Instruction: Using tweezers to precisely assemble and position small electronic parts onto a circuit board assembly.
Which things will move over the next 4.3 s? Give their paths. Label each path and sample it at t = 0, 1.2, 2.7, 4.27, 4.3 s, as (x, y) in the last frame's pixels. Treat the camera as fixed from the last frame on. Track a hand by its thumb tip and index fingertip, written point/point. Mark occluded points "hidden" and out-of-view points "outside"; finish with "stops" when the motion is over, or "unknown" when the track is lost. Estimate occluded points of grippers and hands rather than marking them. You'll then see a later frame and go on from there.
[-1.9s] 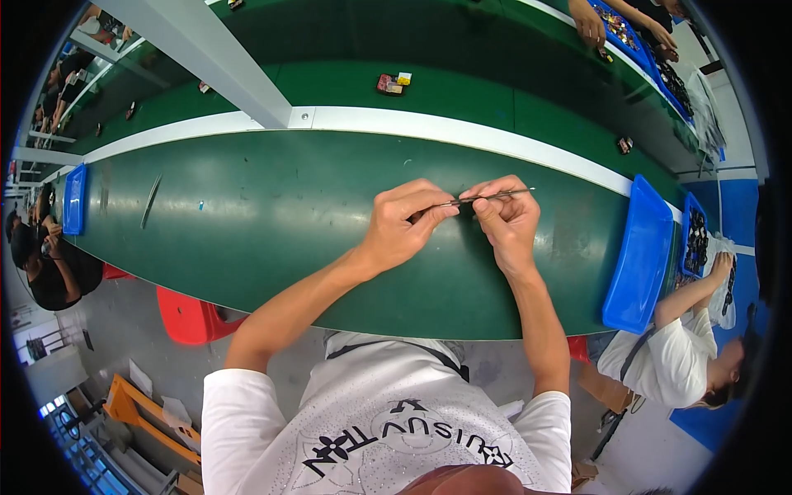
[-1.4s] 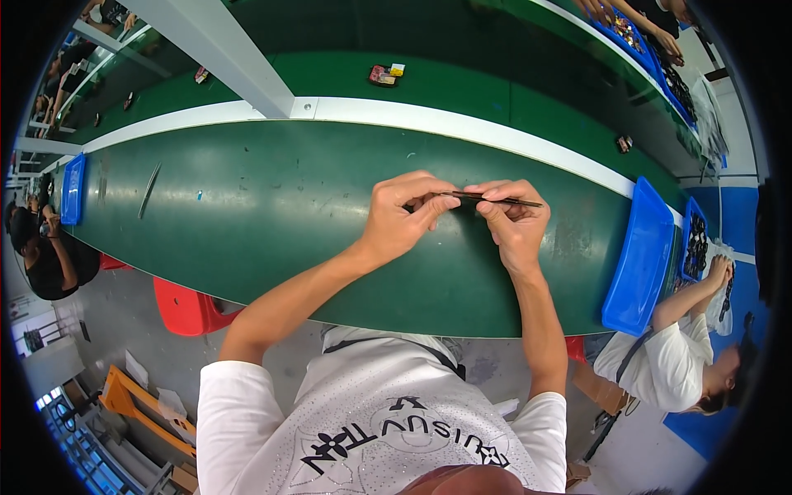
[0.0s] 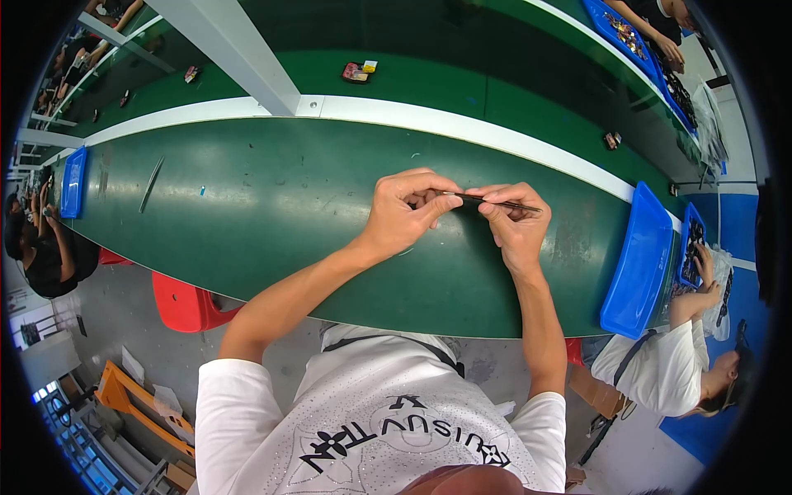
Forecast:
right hand: (480, 202)/(490, 199) (479, 202)/(486, 198) (472, 204)/(481, 201) (460, 207)/(468, 191) (460, 207)/(467, 191)

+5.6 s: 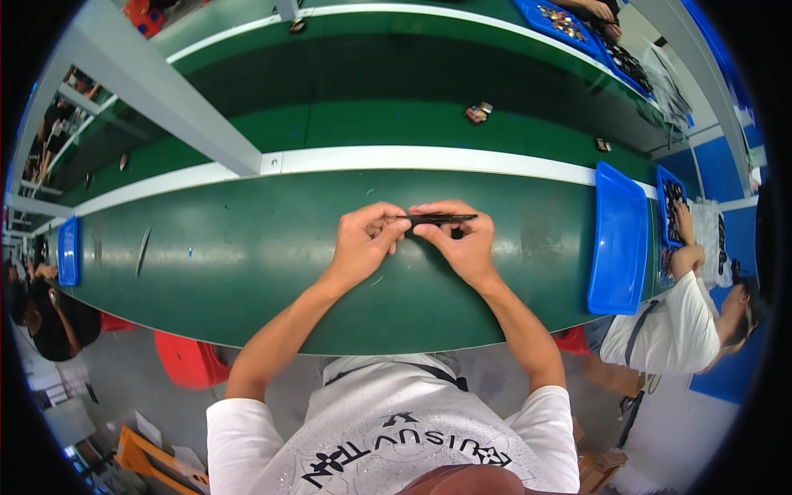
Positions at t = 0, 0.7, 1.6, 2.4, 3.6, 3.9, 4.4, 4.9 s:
black tweezers: (437, 218) (436, 194) (443, 188) (448, 198) (441, 217) stops
small circuit board assembly in black housing: (478, 113) (478, 113) (435, 121) (391, 213) (398, 219) stops
left hand: (405, 224)/(406, 219) (344, 182)/(359, 180) (415, 111)/(409, 122) (371, 203)/(371, 198) (394, 215)/(395, 206) stops
right hand: (417, 226)/(419, 211) (418, 196)/(422, 192) (429, 192)/(429, 187) (431, 203)/(435, 199) (423, 219)/(431, 213) stops

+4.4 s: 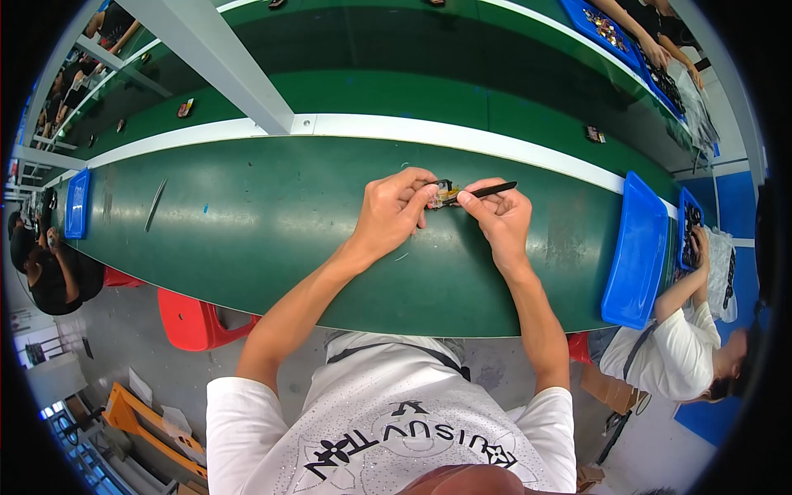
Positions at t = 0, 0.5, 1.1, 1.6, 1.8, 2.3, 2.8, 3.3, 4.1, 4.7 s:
black tweezers: (479, 193) (478, 194) (483, 197) (483, 206) (484, 206) (481, 206) (481, 202) (478, 209) stops
right hand: (464, 196)/(468, 191) (463, 197)/(466, 192) (460, 201)/(466, 195) (458, 206)/(464, 201) (458, 206)/(465, 201) (460, 204)/(466, 199) (462, 204)/(469, 197) (456, 211)/(465, 203) stops

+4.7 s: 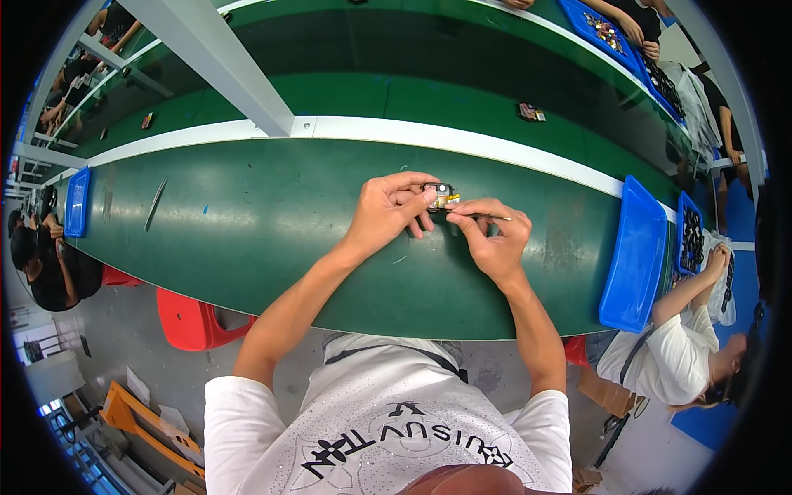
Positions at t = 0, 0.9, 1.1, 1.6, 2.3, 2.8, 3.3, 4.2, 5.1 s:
black tweezers: (473, 215) (464, 222) (459, 219) (465, 201) (458, 203) (456, 206) (475, 193) stops
small circuit board assembly in black housing: (441, 198) (436, 200) (436, 199) (384, 91) (343, 80) stops
small circuit board assembly in black housing: (531, 113) (531, 113) (531, 113) (531, 113) (506, 105) (491, 133) (430, 201) (438, 201) (443, 200)
left hand: (432, 191)/(437, 184) (430, 193)/(432, 187) (427, 193)/(430, 188) (377, 87)/(376, 83) (474, 90)/(461, 88) (443, 107)/(435, 106) (409, 178)/(411, 176) (426, 192)/(426, 184) (428, 192)/(427, 179)
right hand: (451, 213)/(459, 207) (448, 215)/(451, 217) (443, 215)/(448, 217) (450, 201)/(460, 198) (444, 200)/(451, 196) (440, 206)/(449, 202) (455, 193)/(463, 189) (453, 198)/(461, 193) (461, 195)/(465, 190)

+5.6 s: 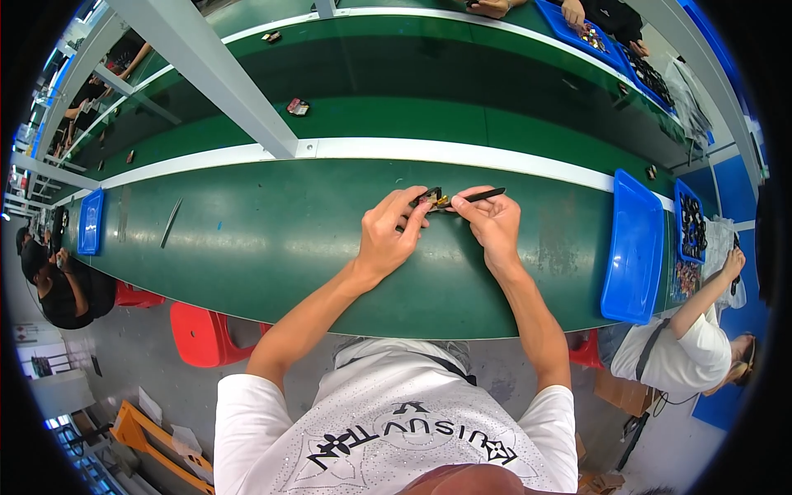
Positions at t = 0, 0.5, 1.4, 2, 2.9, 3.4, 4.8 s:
black tweezers: (471, 198) (470, 199) (471, 208) (468, 212) (464, 215) stops
left hand: (425, 206)/(425, 191) (422, 199)/(421, 187) (421, 197)/(432, 194) (424, 203)/(433, 203) (413, 195)/(422, 193) stops
right hand: (457, 201)/(458, 195) (453, 203)/(457, 195) (449, 210)/(455, 207) (449, 216)/(453, 215) (446, 217)/(453, 209) stops

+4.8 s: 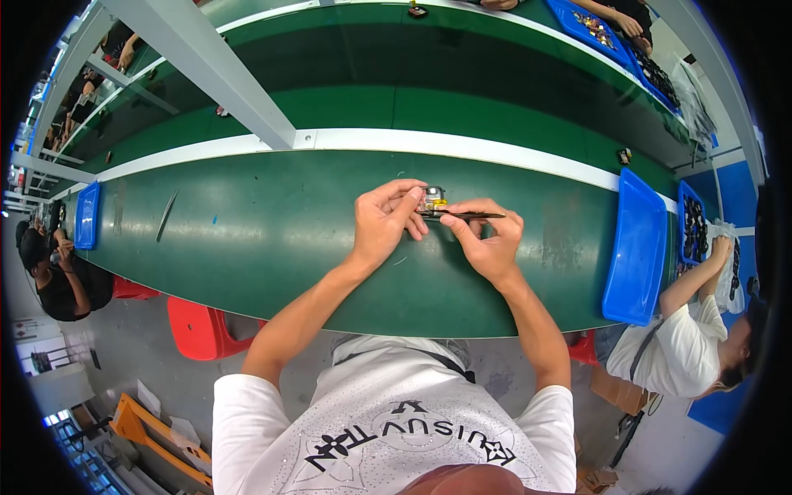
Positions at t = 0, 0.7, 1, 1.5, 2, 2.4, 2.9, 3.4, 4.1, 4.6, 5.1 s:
black tweezers: (464, 215) (468, 210) (468, 209) (474, 206) (477, 205) (475, 208) (474, 213) (471, 212) (467, 214) stops
small circuit board assembly in black housing: (432, 202) (432, 200) (432, 199) (434, 200) (437, 206) (438, 214) (437, 214) (438, 222) (429, 205) (430, 209) (432, 213)
left hand: (417, 189)/(426, 188) (417, 190)/(427, 187) (417, 188)/(427, 186) (420, 189)/(430, 189) (423, 192)/(433, 192) (426, 197)/(437, 198) (425, 197)/(436, 197) (430, 206)/(437, 208) (417, 193)/(424, 192) unknown

